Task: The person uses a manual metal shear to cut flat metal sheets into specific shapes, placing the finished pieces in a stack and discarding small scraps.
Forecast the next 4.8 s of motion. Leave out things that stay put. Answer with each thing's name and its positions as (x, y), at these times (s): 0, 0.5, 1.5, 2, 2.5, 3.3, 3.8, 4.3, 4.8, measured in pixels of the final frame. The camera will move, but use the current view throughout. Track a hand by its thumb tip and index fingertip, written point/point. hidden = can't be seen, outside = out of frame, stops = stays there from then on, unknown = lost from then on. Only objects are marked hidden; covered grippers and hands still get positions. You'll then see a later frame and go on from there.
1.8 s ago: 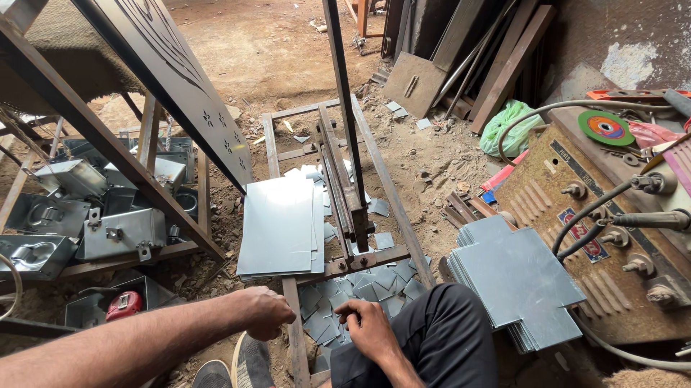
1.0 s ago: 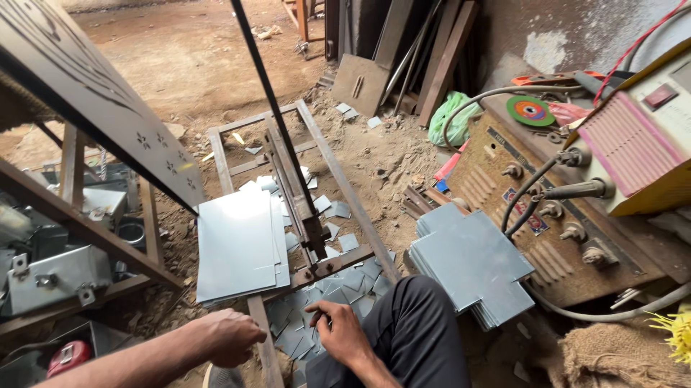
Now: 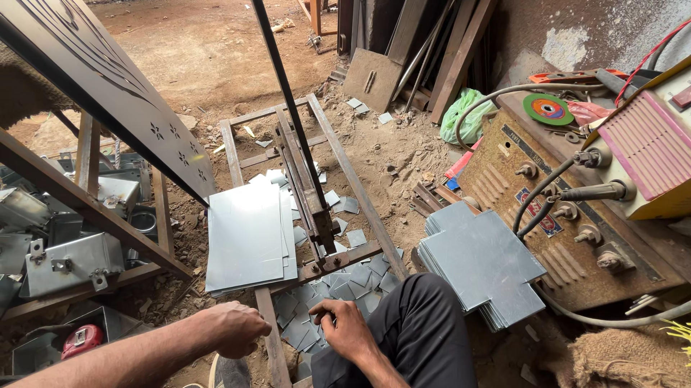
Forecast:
left hand: (250, 345)/(249, 340) (249, 347)/(248, 341) (239, 365)/(237, 357) (254, 365)/(267, 354) (436, 248)/(419, 214) (445, 240)/(426, 244) (453, 245)/(428, 250) (451, 236)/(428, 248) (432, 244)/(421, 230)
right hand: (326, 314)/(312, 312) (326, 314)/(312, 314) (336, 300)/(322, 298) (349, 305)/(338, 290) (486, 317)/(485, 325) (492, 298)/(473, 299) (491, 290)/(464, 294) (503, 287)/(465, 284) (500, 305)/(470, 310)

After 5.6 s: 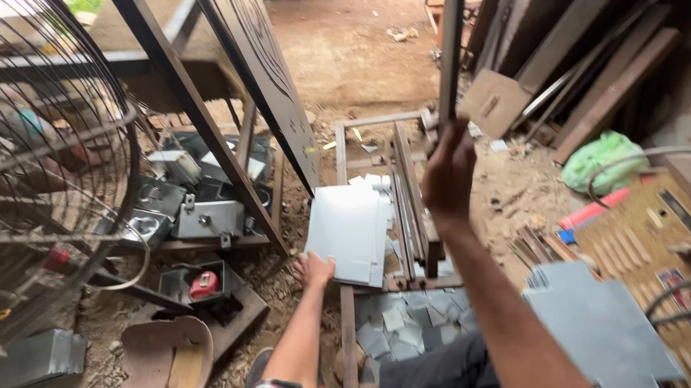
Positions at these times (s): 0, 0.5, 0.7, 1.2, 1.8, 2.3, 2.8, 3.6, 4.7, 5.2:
long metal shear lever: (448, 97) (456, 91) (457, 93) (441, 98) (426, 95) (433, 101) (431, 101) (430, 95) (552, 181) (495, 113)
flat rectangular metal sheet: (342, 233) (344, 230) (349, 231) (345, 248) (348, 260) (346, 243) (372, 253) (380, 250) (375, 235) (374, 223)
left hand: (334, 257)/(308, 250) (344, 263)/(303, 237) (340, 254)/(311, 229) (353, 284)/(329, 264) (328, 279)/(326, 276) (318, 262)/(323, 258) (349, 272)/(349, 267) (370, 271)/(364, 268) (360, 254)/(358, 250) (361, 240)/(345, 237)
right hand: (462, 119)/(433, 140) (457, 126)/(431, 136) (459, 131)/(434, 139) (451, 131)/(426, 141) (444, 147)/(433, 180) (457, 156)/(435, 190) (457, 166)/(429, 191) (455, 133)/(430, 144) (470, 220)/(448, 238) (476, 157)/(437, 189)

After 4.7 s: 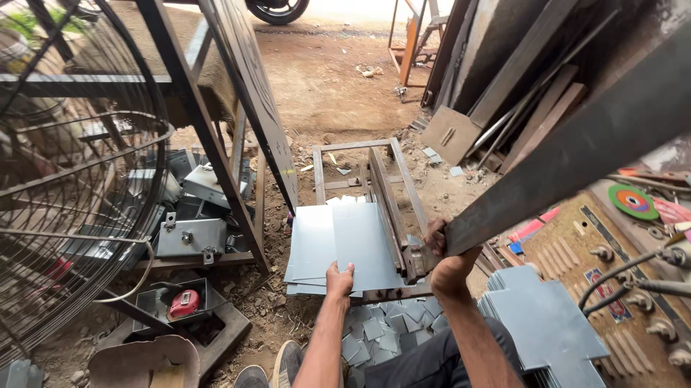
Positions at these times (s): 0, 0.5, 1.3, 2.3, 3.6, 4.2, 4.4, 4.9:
long metal shear lever: (518, 194) (474, 141) (519, 331) (494, 374) (441, 139) (439, 143) (437, 144) (445, 142)
flat rectangular metal sheet: (365, 246) (364, 235) (361, 238) (360, 238) (394, 246) (396, 245) (396, 244) (396, 240)
left hand: (352, 264)/(349, 260) (353, 250)/(337, 248) (348, 247)/(333, 248) (341, 249)/(337, 246) (375, 261)/(372, 261) (379, 262)/(367, 252) (377, 262)/(363, 250) (374, 261)/(368, 262)
right hand: (463, 224)/(444, 240) (468, 175)/(437, 199) (499, 285)/(472, 309) (488, 319)/(457, 334) (454, 152)/(438, 168) stops

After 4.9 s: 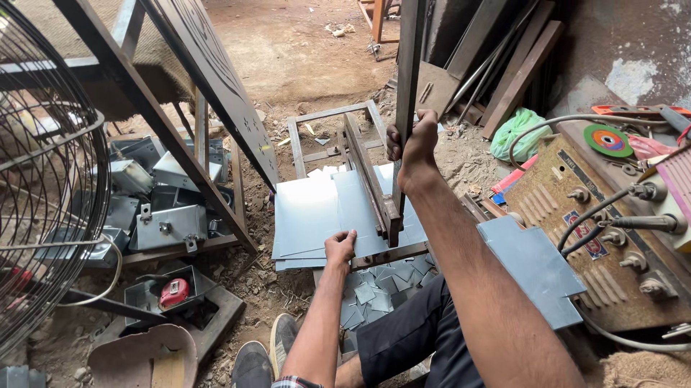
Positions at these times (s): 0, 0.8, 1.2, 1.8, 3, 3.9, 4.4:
long metal shear lever: (406, 102) (400, 102) (401, 105) (456, 249) (390, 94) (381, 85) (390, 87)
flat rectangular metal sheet: (376, 209) (375, 208) (375, 206) (369, 197) (376, 203) (340, 219) (321, 217)
left hand: (356, 233)/(351, 235) (355, 228)/(353, 232) (354, 224)/(351, 227) (354, 219)/(344, 231) (358, 229)/(351, 237) (323, 246)/(318, 243) (306, 248)/(292, 233)
right hand: (421, 111)/(403, 130) (409, 110)/(396, 131) (408, 112)/(395, 135) (408, 218)/(413, 212) (398, 99)/(389, 114) (410, 99)/(383, 108) (401, 101)/(390, 107)

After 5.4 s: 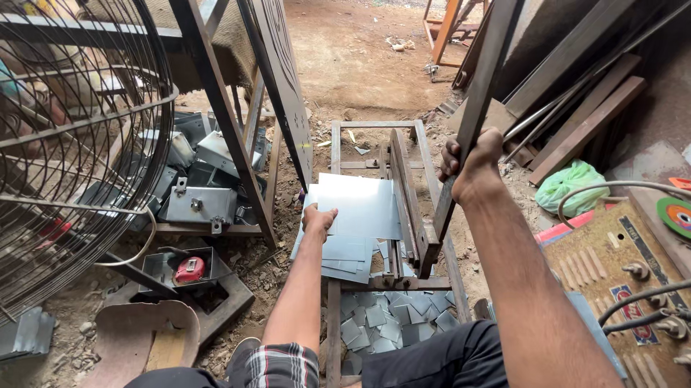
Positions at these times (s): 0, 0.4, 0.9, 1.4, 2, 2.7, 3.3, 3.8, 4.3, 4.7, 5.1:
long metal shear lever: (473, 113) (474, 113) (472, 117) (510, 140) outside (461, 112) (460, 113) (459, 107) (468, 98) stops
flat rectangular metal sheet: (357, 207) (359, 207) (357, 206) (357, 205) (340, 213) (370, 223) (400, 224) (410, 215) (416, 211) stops
left hand: (338, 212)/(325, 208) (339, 212)/(326, 208) (337, 212)/(325, 208) (338, 210)/(322, 206) (309, 216)/(303, 218) (346, 234)/(341, 233) (378, 229)/(374, 231) (380, 221)/(377, 223) (381, 217)/(377, 219) stops
right hand: (475, 135)/(465, 143) (471, 134)/(463, 144) (472, 133)/(461, 145) (501, 156)/(484, 185) (494, 316)/(459, 340) (481, 131)/(454, 140) (486, 127)/(458, 137) (473, 122)/(454, 132) (469, 126)/(459, 135) stops

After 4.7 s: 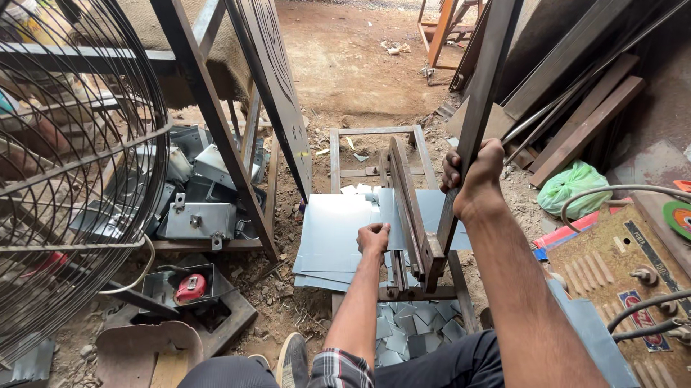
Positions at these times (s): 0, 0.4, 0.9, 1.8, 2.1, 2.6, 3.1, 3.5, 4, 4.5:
long metal shear lever: (475, 119) (475, 116) (531, 162) outside outside (482, 114) (473, 110) (471, 106) (460, 107) (460, 112)
flat rectangular metal sheet: (423, 220) (422, 217) (423, 210) (429, 217) (429, 215) (418, 218) (418, 213) (418, 227) (395, 239) (372, 243)
left hand: (388, 226)/(383, 228) (387, 224)/(382, 226) (386, 222)/(381, 225) (389, 237)/(381, 242) (391, 235)/(384, 239) (390, 239)/(383, 244) (392, 239)/(384, 243) (390, 244)/(386, 250) (353, 226)/(348, 228) (359, 242)/(353, 241)
right hand: (477, 142)/(464, 156) (477, 141)/(465, 154) (518, 190)/(487, 207) (526, 354)/(483, 359) (517, 356)/(491, 379) (490, 139)/(471, 153) (474, 136)/(464, 151) (476, 137)/(465, 146) (473, 139)/(456, 149) (473, 139)/(456, 149)

